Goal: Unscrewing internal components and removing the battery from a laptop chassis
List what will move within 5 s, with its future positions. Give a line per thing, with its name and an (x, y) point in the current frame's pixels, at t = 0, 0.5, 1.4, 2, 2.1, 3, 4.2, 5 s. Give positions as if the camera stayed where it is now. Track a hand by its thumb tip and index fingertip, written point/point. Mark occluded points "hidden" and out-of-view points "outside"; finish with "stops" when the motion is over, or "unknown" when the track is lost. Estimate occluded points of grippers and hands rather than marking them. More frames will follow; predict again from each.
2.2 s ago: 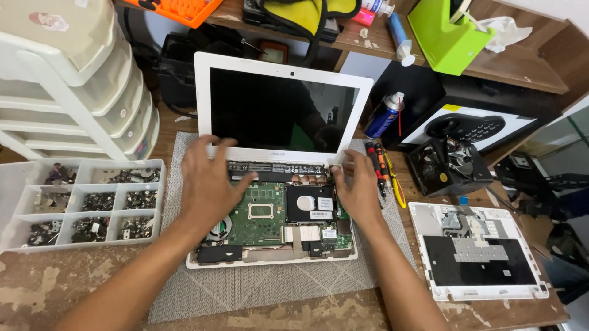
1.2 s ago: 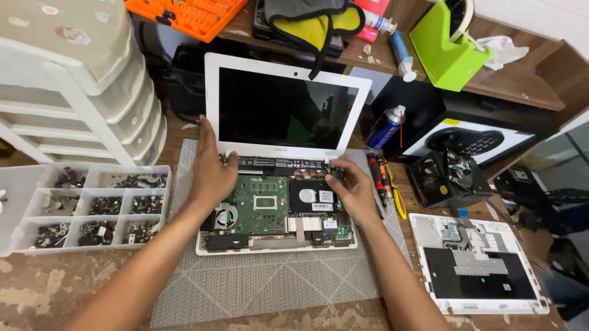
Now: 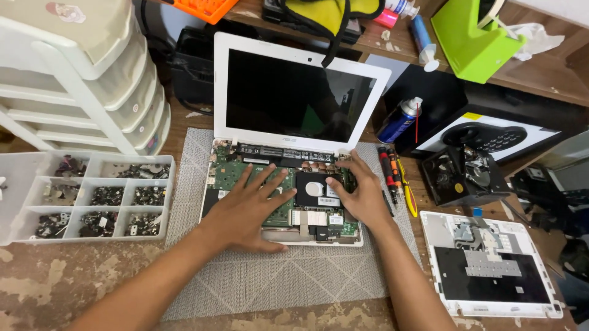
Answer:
long black laptop battery: (286, 155) (286, 155) (292, 160) (299, 164) (300, 165) (303, 160) (303, 155) (340, 161)
left hand: (286, 254)/(294, 196) (290, 253)/(294, 193) (268, 167)/(266, 153) (276, 156)/(280, 149) (277, 158)/(286, 142) (275, 162)/(286, 146) (281, 150)/(280, 137) (296, 164)/(302, 172)

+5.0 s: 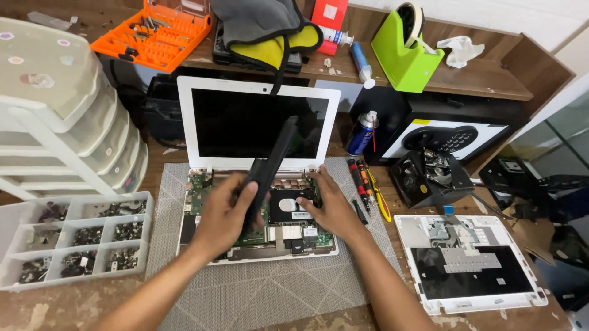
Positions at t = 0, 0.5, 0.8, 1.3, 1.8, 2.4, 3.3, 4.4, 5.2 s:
long black laptop battery: (265, 175) (259, 207) (260, 208) (259, 207) (262, 212) (263, 214) (244, 214) stops
black tweezers: (359, 211) (359, 211) (359, 211) (359, 211) (359, 211) (345, 194) (271, 216) (265, 222) (264, 223)
left hand: (255, 184)/(264, 190) (253, 213)/(259, 193) (252, 214)/(261, 194) (249, 206)/(264, 193) (250, 207)/(267, 199) (246, 217)/(267, 202) (245, 210)/(256, 199) (247, 201)/(253, 200) (244, 199)/(251, 199)
right hand: (297, 200)/(308, 173) (295, 201)/(303, 174) (293, 200)/(302, 174) (294, 198)/(301, 172) (347, 195)/(351, 192) (342, 209)/(343, 197) (261, 217)/(255, 211) (255, 221)/(250, 218) (257, 224)/(251, 219)

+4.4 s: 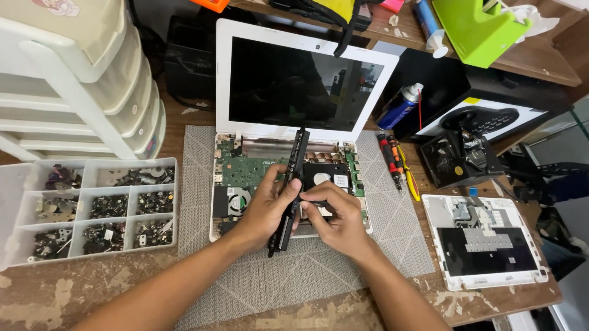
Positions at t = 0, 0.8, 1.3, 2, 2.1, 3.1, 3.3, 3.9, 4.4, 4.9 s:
left hand: (295, 179)/(296, 176) (293, 176)/(296, 176) (286, 175)/(294, 176) (291, 175)/(296, 175) (291, 174)/(297, 175) (289, 174)/(296, 176) (289, 174)/(296, 176) (285, 171)/(295, 176) (290, 175)/(297, 179) (291, 175)/(297, 180)

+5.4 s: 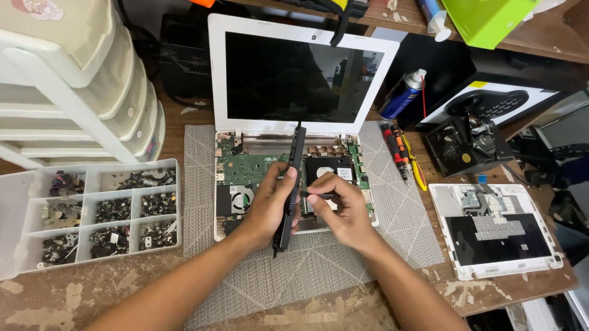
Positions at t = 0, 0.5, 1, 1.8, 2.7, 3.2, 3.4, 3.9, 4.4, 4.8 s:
left hand: (289, 168)/(298, 174) (291, 171)/(298, 174) (296, 180)/(297, 174) (301, 198)/(304, 174) (298, 199)/(305, 178) (300, 195)/(307, 173) (296, 184)/(308, 172) (290, 177)/(309, 172) (282, 166)/(317, 180) (286, 167)/(315, 177)
right hand: (311, 195)/(308, 192) (302, 199)/(303, 197) (302, 200)/(304, 199) (304, 198)/(305, 197) (306, 197)/(303, 194) (306, 196)/(304, 193) (306, 196)/(305, 194) (304, 197)/(304, 195) (308, 196)/(302, 189) (304, 205)/(297, 198)

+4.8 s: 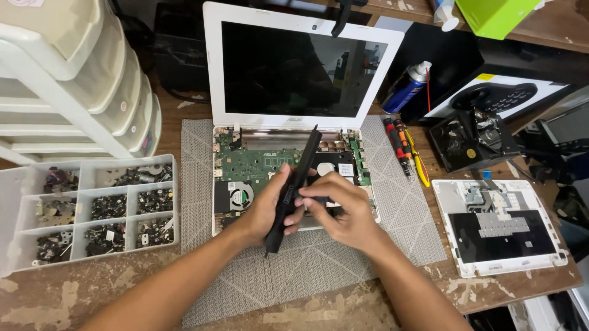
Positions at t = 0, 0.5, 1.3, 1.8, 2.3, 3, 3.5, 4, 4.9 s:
long black laptop battery: (293, 190) (291, 187) (292, 188) (295, 190) (295, 193) (305, 194) (309, 195) (308, 195) (306, 199)
black tweezers: (318, 199) (310, 208) (323, 192) (318, 193) (343, 177) (359, 182) (343, 189) (346, 188) (341, 191)
left hand: (285, 162)/(316, 173) (281, 163)/(307, 170) (279, 161)/(308, 170) (285, 168)/(309, 176) (282, 161)/(315, 178) (315, 201)/(323, 179) (317, 199)/(324, 179) (315, 196)/(326, 184) (312, 190)/(331, 184)
right hand: (304, 201)/(296, 194) (297, 209)/(289, 204) (312, 192)/(305, 186) (306, 194)/(299, 190) (333, 174)/(325, 169) (342, 184)/(339, 181) (324, 185)/(324, 183) (333, 185)/(328, 185) (324, 188)/(323, 189)

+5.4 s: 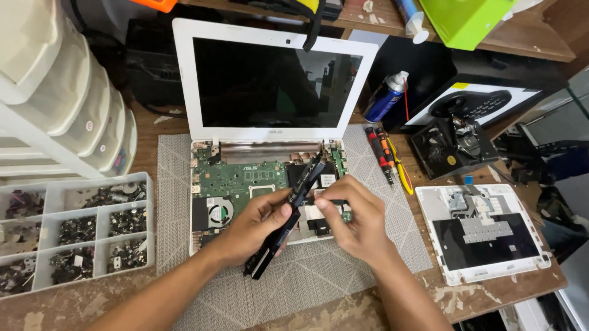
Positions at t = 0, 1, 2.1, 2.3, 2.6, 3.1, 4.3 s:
black tweezers: (334, 201) (342, 191) (333, 192) (318, 201) (319, 200) (321, 198) (326, 194)
left hand: (287, 208)/(306, 198) (301, 226)/(310, 199) (289, 210)/(300, 194) stops
right hand: (318, 202)/(312, 204) (329, 191)/(322, 194) (319, 191)/(316, 198) (304, 198)/(299, 201) (304, 198)/(300, 201) (305, 197)/(302, 202) (311, 194)/(306, 201)

